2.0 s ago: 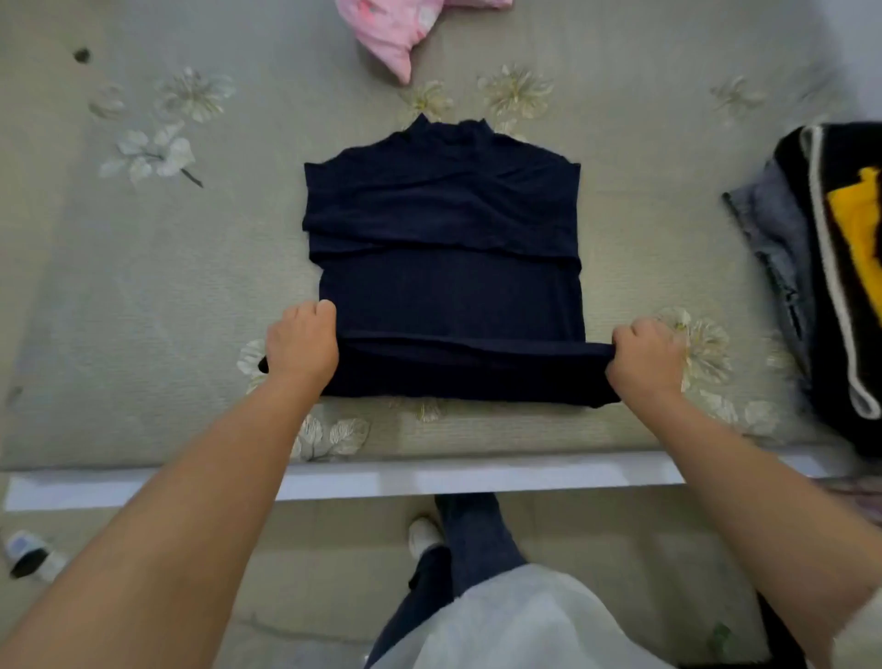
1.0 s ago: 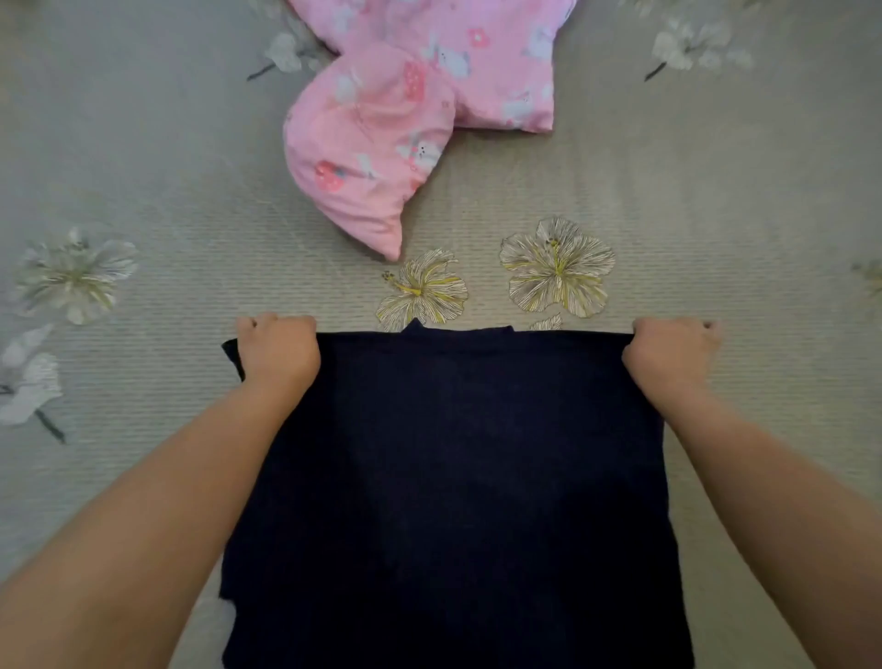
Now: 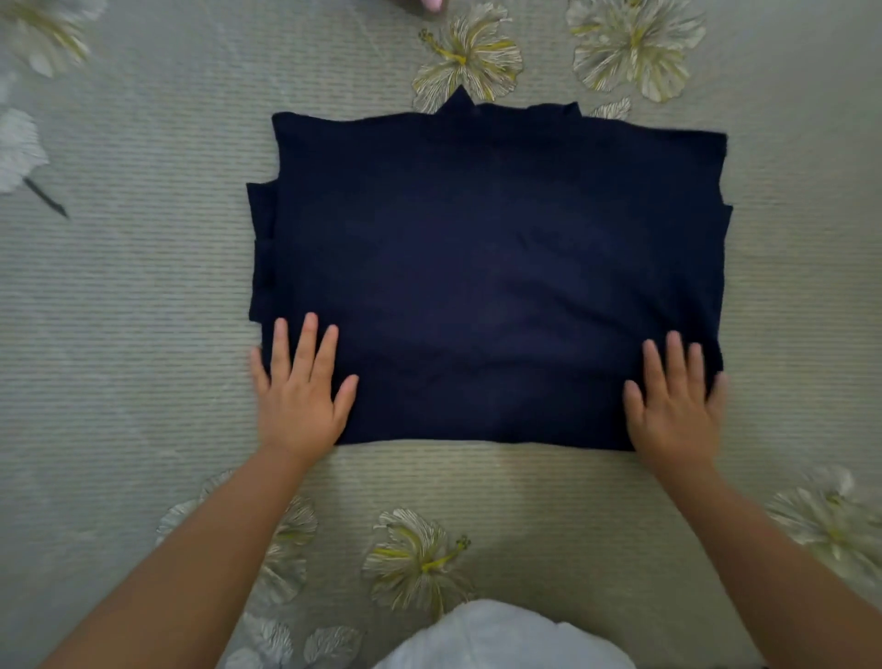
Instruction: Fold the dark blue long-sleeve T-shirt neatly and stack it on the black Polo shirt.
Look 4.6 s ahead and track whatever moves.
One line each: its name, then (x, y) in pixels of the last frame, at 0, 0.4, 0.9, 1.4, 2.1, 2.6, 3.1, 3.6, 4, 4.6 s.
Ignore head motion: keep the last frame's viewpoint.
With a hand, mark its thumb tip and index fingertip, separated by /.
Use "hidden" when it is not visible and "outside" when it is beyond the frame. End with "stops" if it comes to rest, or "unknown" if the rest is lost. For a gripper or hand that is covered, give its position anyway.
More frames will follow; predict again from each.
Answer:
dark blue long-sleeve T-shirt: (489, 279) (489, 279) (489, 279) (525, 303) (434, 292) (418, 266) (426, 267) (504, 338) (748, 355) outside
left hand: (363, 369)/(327, 334) (413, 348)/(407, 306) (664, 247)/(731, 210) (668, 244)/(689, 225) (446, 166)/(480, 170) (208, 266)/(242, 218) (297, 292)/(335, 248) (417, 346)/(438, 323) (837, 325)/outside unknown
right hand: (625, 380)/(644, 346) (673, 391)/(721, 380) (669, 396)/(690, 398) (674, 389)/(688, 392) (439, 431)/(471, 385) (225, 424)/(283, 394) (333, 386)/(362, 336) (534, 516)/(550, 448) outside unknown

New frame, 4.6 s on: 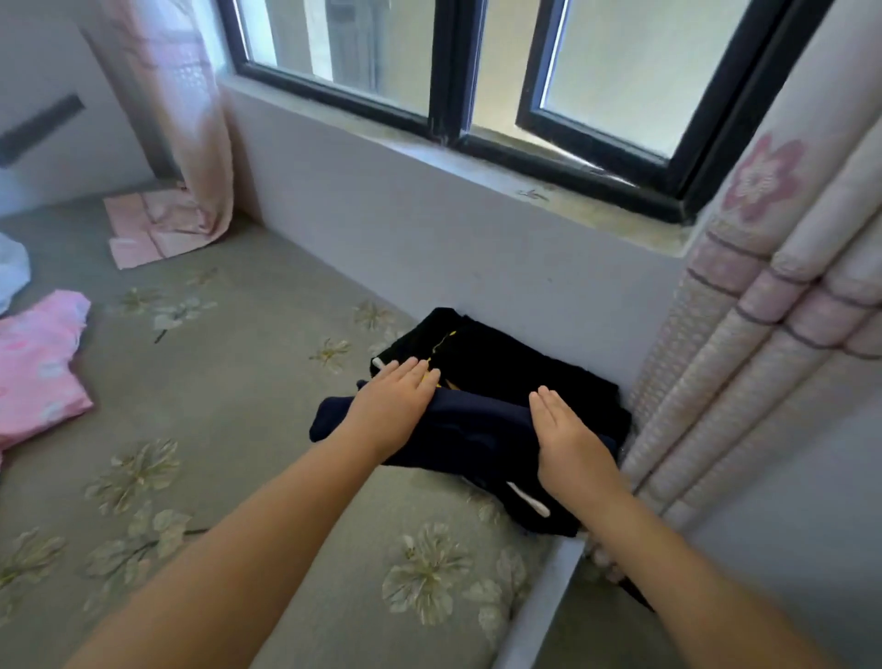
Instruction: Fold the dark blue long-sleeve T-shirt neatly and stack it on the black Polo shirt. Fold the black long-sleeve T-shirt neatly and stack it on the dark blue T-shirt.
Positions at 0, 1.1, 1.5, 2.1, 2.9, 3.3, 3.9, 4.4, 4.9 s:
dark blue long-sleeve T-shirt: (469, 432) (502, 377) (502, 377) hidden hidden hidden hidden hidden hidden
left hand: (413, 391)/(439, 350) (428, 408)/(433, 381) outside unknown
right hand: (550, 439)/(532, 380) (504, 422)/(496, 399) (181, 645)/(150, 590) unknown

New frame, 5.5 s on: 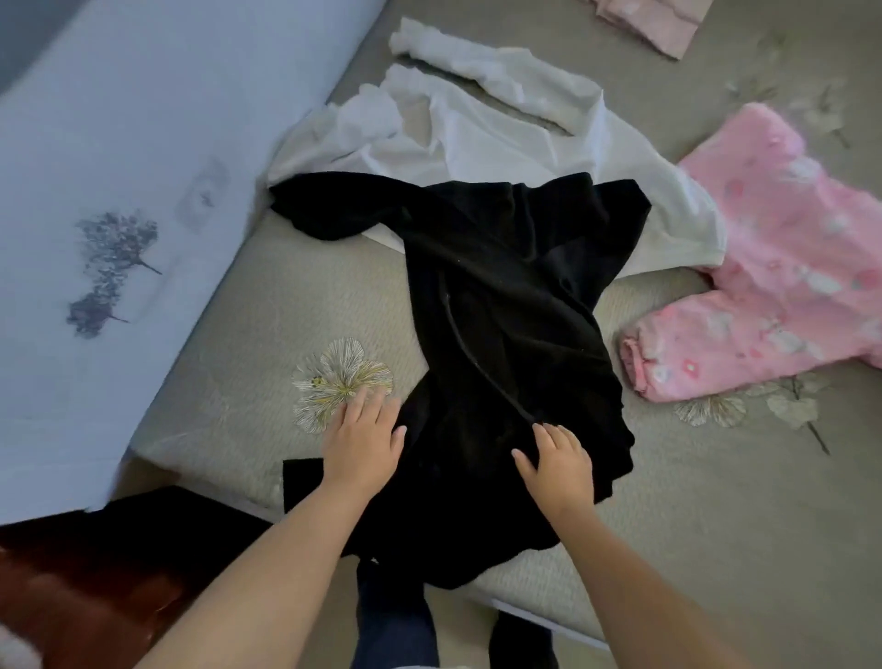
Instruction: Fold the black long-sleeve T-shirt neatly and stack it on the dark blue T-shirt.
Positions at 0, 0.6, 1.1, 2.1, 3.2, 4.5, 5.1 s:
black long-sleeve T-shirt: (503, 324) (525, 342) (590, 422) (570, 395) (631, 481) (618, 495) (711, 512)
left hand: (400, 427)/(390, 395) (512, 374)/(529, 342) (578, 492)/(584, 488) (506, 383)/(502, 388) (615, 475)/(605, 437) (632, 390)/(628, 392) (748, 346)/(750, 360)
right hand: (515, 443)/(538, 414) (598, 520)/(594, 509) (858, 595)/(839, 588) (657, 520)/(651, 502) (724, 511)/(736, 488) (745, 561)/(740, 562) outside

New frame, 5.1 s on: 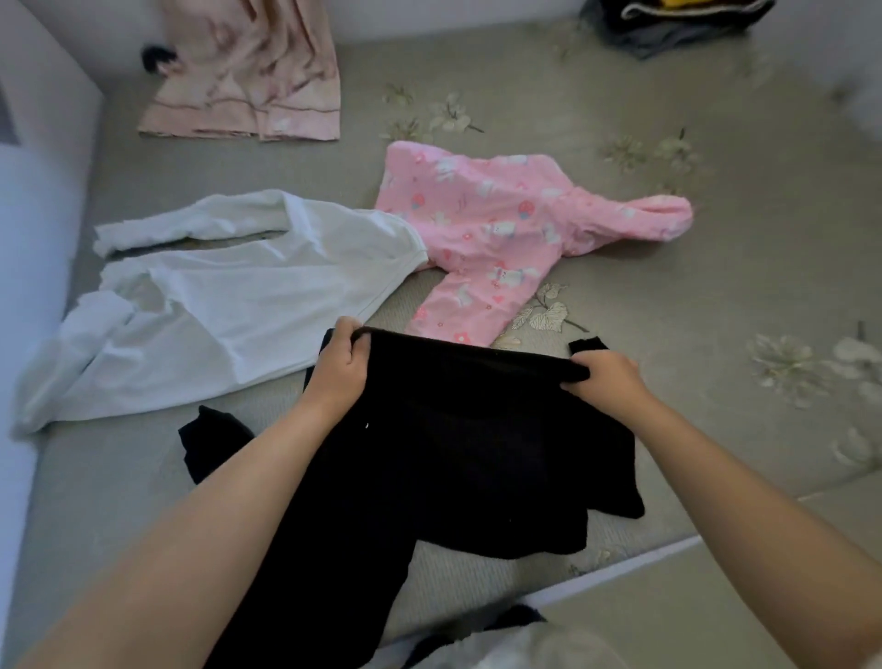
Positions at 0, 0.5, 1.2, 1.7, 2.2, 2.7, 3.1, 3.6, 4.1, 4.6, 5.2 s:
black long-sleeve T-shirt: (434, 448) (664, 238) hidden hidden outside (709, 384) (594, 338) (577, 375) (577, 375) (577, 375) (591, 380)
left hand: (367, 332)/(367, 341) outside unknown
right hand: (561, 379)/(567, 378) outside unknown

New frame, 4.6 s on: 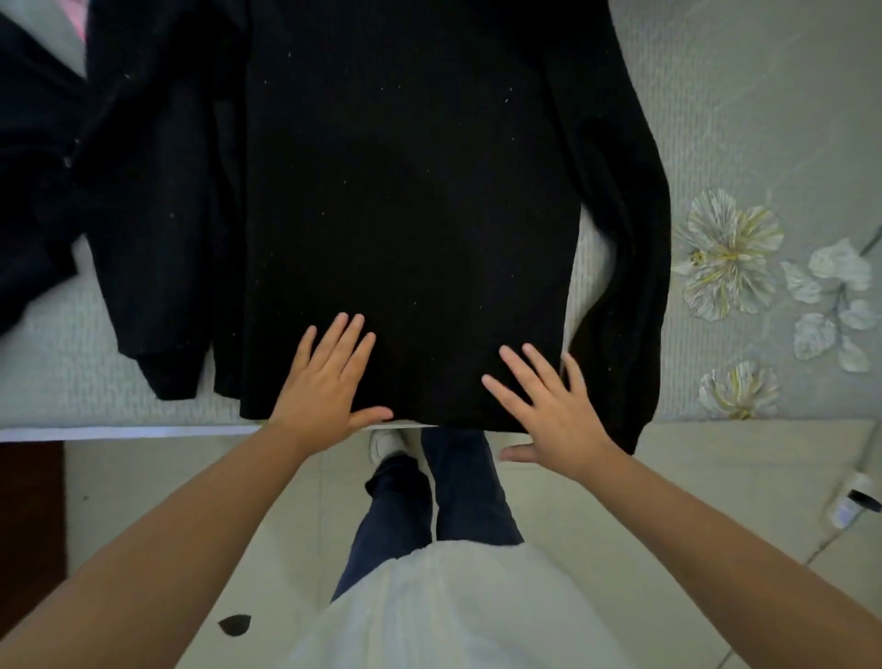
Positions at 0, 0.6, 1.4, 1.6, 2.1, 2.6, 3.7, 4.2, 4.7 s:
black long-sleeve T-shirt: (400, 159) (420, 170) (402, 189) (401, 192) (391, 186) (360, 179) (383, 178) (375, 212) (360, 203)
left hand: (397, 402)/(364, 322) (293, 408)/(312, 366) (218, 447)/(256, 377) (226, 456)/(254, 384) (386, 352)/(397, 306) (522, 151)/(523, 101) (310, 151)/(300, 124) (242, 94)/(217, 67) outside
right hand: (511, 457)/(495, 374) (634, 420)/(605, 355) (578, 455)/(556, 401) (557, 465)/(551, 407) (591, 327)/(647, 294) (825, 182)/(815, 181) (557, 89)/(568, 68) (468, 68)/(448, 72) (562, 106)/(539, 68)

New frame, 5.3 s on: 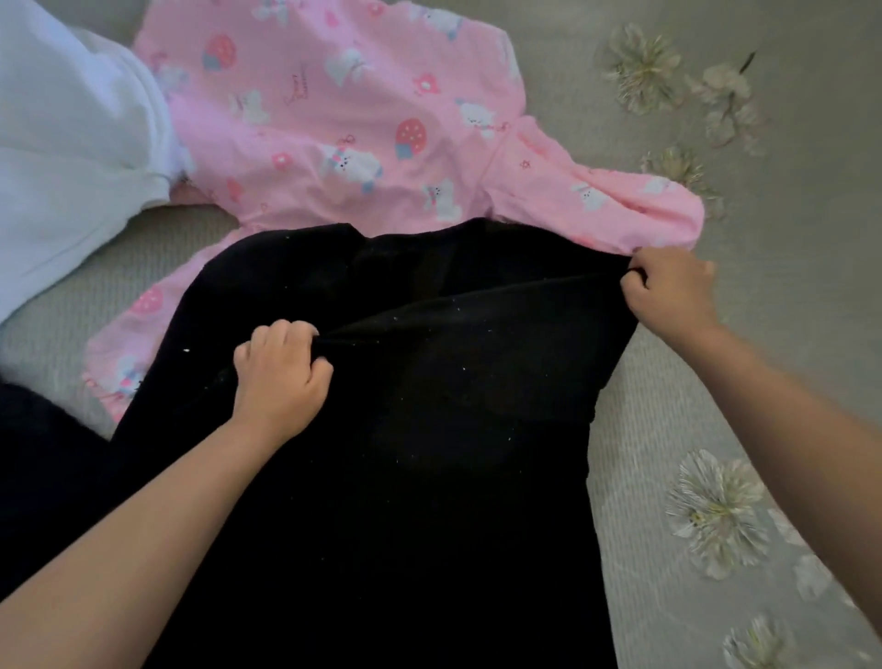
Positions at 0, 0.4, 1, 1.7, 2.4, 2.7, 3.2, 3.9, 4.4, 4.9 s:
black long-sleeve T-shirt: (393, 462) (389, 464) (390, 464) (407, 475) (405, 484) (405, 484) (372, 475) (398, 559) (416, 497) (433, 494)
left hand: (317, 353)/(307, 339) (326, 362)/(323, 302) (350, 342)/(338, 344) (277, 330)/(258, 290) (233, 449)/(266, 398) (117, 566)/(91, 518) outside (324, 410)/(369, 369) (263, 486)/(264, 427) (198, 349)/(221, 341)
right hand: (634, 272)/(636, 280) (594, 298)/(598, 265) (610, 413)/(593, 356) (584, 422)/(591, 360) (506, 445)/(485, 376) (344, 478)/(334, 419) (252, 575)/(237, 515) (562, 491)/(565, 439) (538, 439)/(555, 395) (564, 361)/(559, 364)

